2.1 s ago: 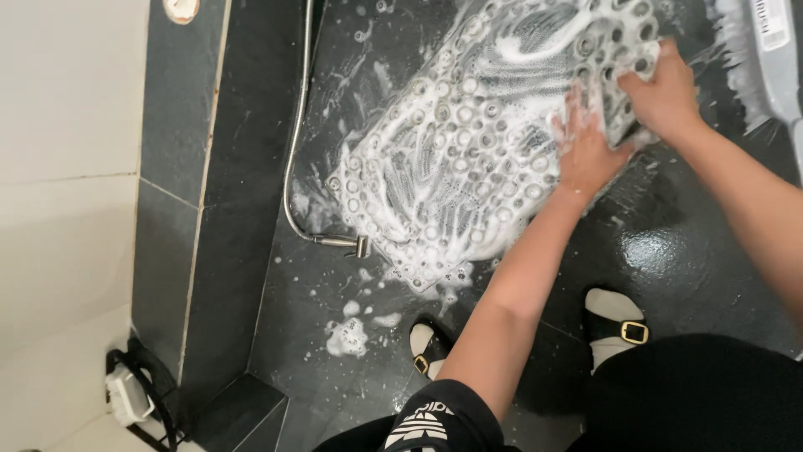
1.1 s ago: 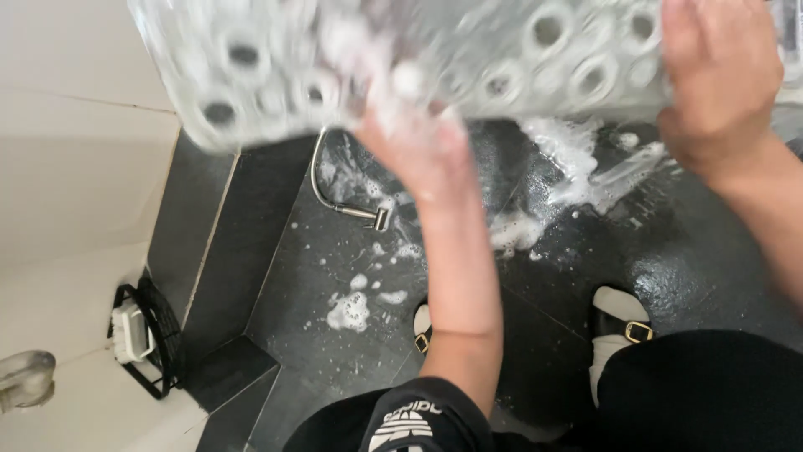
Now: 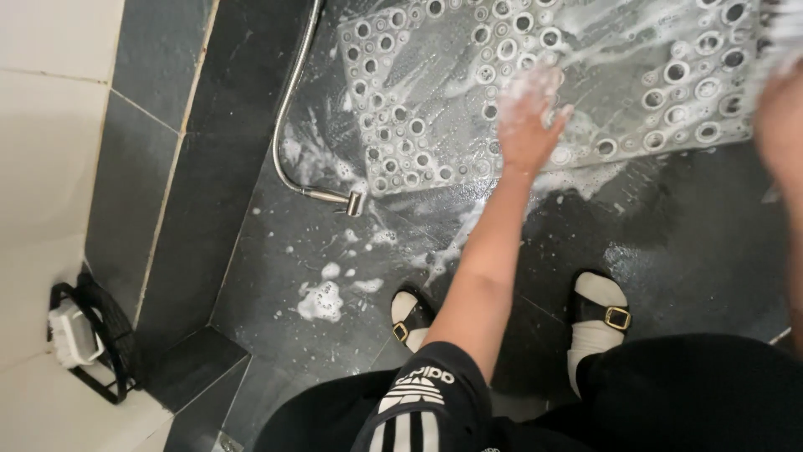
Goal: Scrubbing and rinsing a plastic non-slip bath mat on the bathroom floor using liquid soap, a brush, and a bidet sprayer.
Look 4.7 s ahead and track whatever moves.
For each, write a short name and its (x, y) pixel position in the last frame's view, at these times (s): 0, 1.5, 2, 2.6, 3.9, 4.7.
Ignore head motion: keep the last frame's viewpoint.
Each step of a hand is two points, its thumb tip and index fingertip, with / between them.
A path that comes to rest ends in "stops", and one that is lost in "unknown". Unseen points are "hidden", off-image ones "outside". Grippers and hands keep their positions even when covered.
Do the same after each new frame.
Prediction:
grey long-handled brush with white bristles: (778, 50) (696, 41) (521, 95) (509, 121) stops
chrome bidet sprayer with hose: (341, 200) (341, 200) (353, 197) (368, 194) (419, 190) (418, 185)
left hand: (565, 107)/(557, 69) (540, 136)/(526, 108) (366, 161)/(354, 145) (353, 204)/(352, 188) (415, 219)/(404, 209) (415, 215)/(402, 194)
right hand: (774, 79)/(779, 44) (720, 72)/(727, 24) (542, 108)/(521, 69) (419, 200)/(394, 180) (413, 147)/(410, 141) (410, 163)/(411, 164)

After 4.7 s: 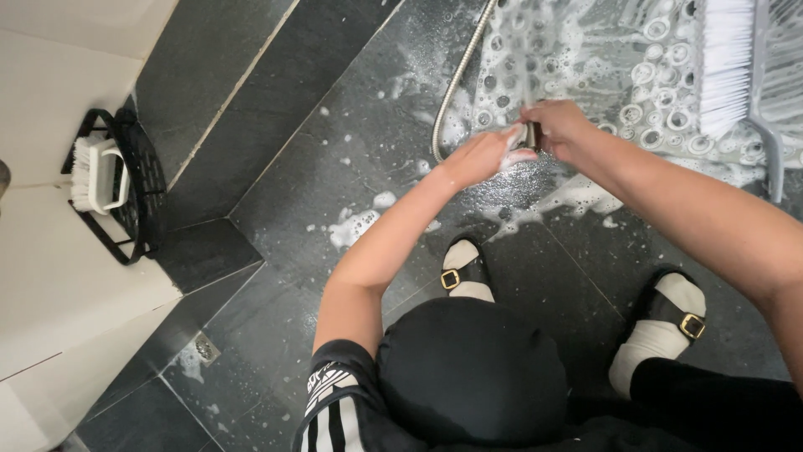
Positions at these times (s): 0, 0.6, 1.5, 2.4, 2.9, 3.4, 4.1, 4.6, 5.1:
grey long-handled brush with white bristles: (737, 73) (737, 73) (737, 73) (737, 73) (737, 73) (737, 73) (737, 73) (737, 73) (723, 96)
chrome bidet sprayer with hose: (527, 136) (525, 120) (499, 56) (632, 65) (641, 161) (648, 169) (577, 161) (666, 171) (655, 143)
left hand: (534, 159)/(519, 135) (523, 136)/(524, 108) (495, 69)/(503, 64) (620, 73)/(631, 85) (636, 177)/(626, 159) (652, 181)/(631, 172) (581, 168)/(563, 173) (645, 188)/(647, 167) (641, 163)/(632, 144)
right hand: (525, 110)/(522, 113) (534, 91)/(533, 85) (547, 60)/(540, 56) (648, 88)/(638, 76) (633, 133)/(615, 135) (633, 139)/(616, 141) (586, 157)/(568, 151) (648, 141)/(648, 137) (674, 154)/(707, 96)

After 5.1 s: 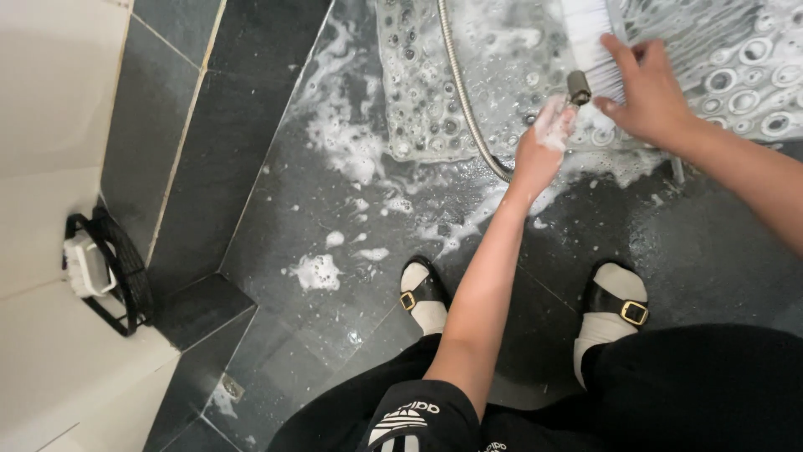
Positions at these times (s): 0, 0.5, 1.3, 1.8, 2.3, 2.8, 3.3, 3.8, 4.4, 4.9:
grey long-handled brush with white bristles: (598, 44) (734, 49) (758, 26) (758, 26) (758, 26) (758, 26) (753, 23) (659, 19) (664, 29) outside
chrome bidet sprayer with hose: (575, 97) (604, 66) (625, 57) (613, 68) (600, 71) (611, 52) (617, 40) (637, 65) (640, 79) (744, 67)
left hand: (571, 119)/(562, 99) (602, 87)/(609, 68) (608, 74)/(604, 53) (610, 11)/(606, 19) outside/(597, 11) (605, 1)/(619, 27) (617, 50)/(606, 49) (640, 71)/(627, 65) (636, 92)/(631, 83) (739, 78)/(732, 73)
right hand: (600, 102)/(612, 35) (726, 74)/(785, 10) (630, 30)/(595, 48) (594, 70)/(583, 96) (582, 86)/(571, 84) (596, 70)/(593, 60) (721, 29)/outside (622, 70)/(616, 28) (655, 75)/(699, 29) outside

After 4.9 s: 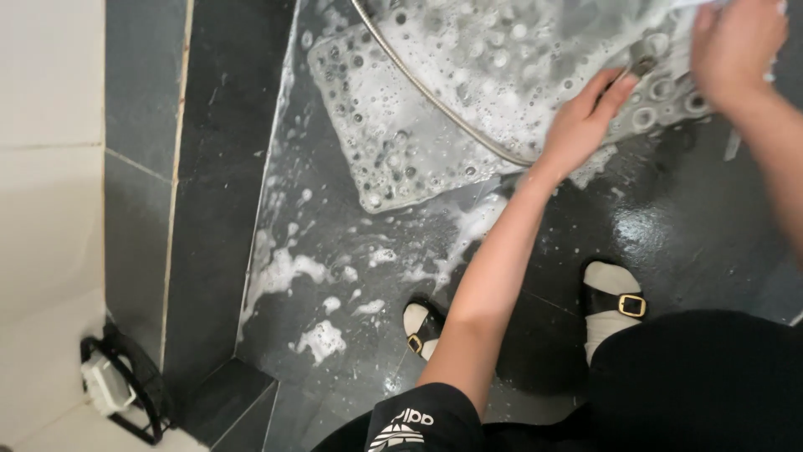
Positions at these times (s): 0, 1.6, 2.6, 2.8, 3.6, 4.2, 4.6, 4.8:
translucent plastic bath mat: (527, 75) (479, 57) (531, 75) (539, 77) (499, 108) stops
chrome bidet sprayer with hose: (631, 72) (420, 87) (400, 56) (438, 83) (458, 117) (412, 112) (404, 158) (425, 169)
left hand: (627, 84)/(626, 77) (416, 96)/(425, 87) (394, 80)/(400, 65) (436, 89)/(431, 83) (456, 127)/(451, 110) (413, 127)/(405, 107) (405, 167)/(396, 155) (420, 176)/(414, 171)
right hand: (702, 16)/(724, 23) (536, 59)/(512, 48) unknown

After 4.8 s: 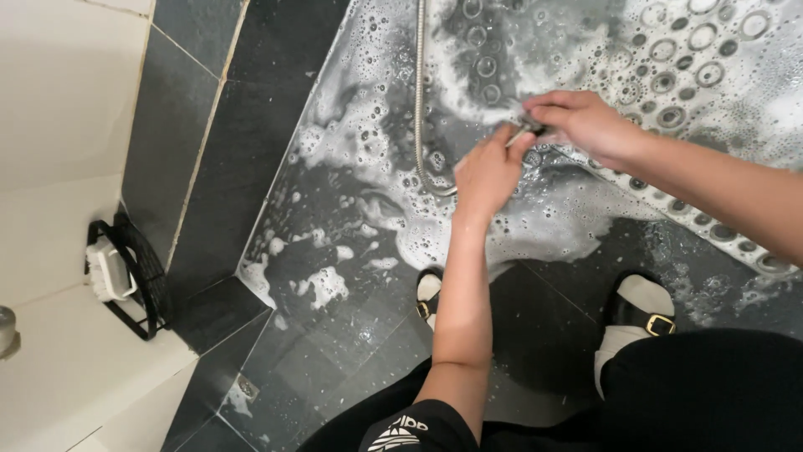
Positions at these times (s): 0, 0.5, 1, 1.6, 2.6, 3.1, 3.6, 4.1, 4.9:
chrome bidet sprayer with hose: (527, 128) (648, 143) (707, 176) (705, 126) (647, 112) (637, 125) (623, 176) (646, 202) (711, 219)
left hand: (526, 133)/(514, 127) (645, 161)/(641, 136) (719, 188)/(710, 168) (711, 147)/(711, 105) (651, 134)/(643, 96) (642, 138)/(629, 107) (634, 186)/(607, 159) (652, 219)/(647, 187) (701, 235)/(716, 205)
right hand: (539, 111)/(526, 106) (653, 86)/(634, 90) (702, 115)/(680, 127) (739, 90)/(720, 81) (667, 117)/(669, 82) (646, 118)/(642, 90) (622, 166)/(613, 157) (656, 191)/(651, 186) (725, 211)/(730, 208)

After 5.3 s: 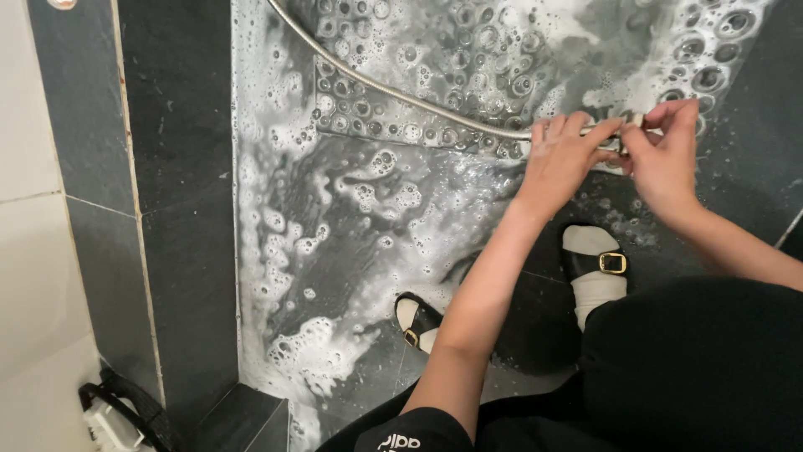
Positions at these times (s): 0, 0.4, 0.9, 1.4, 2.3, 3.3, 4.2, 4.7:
chrome bidet sprayer with hose: (621, 136) (621, 175) (649, 163) (658, 144) (576, 172) (531, 124) (481, 114) (360, 37)
left hand: (612, 156)/(618, 120) (619, 187)/(626, 158) (645, 180)/(653, 144) (647, 162)/(657, 125) (585, 187)/(570, 163) (537, 142)/(521, 117) (492, 124)/(470, 108) (373, 52)/(365, 39)
right hand: (629, 131)/(657, 122) (637, 160)/(652, 159) (665, 146)/(680, 157) (667, 132)/(686, 143) (582, 161)/(585, 156) (543, 129)/(538, 108) (656, 20)/outside unknown

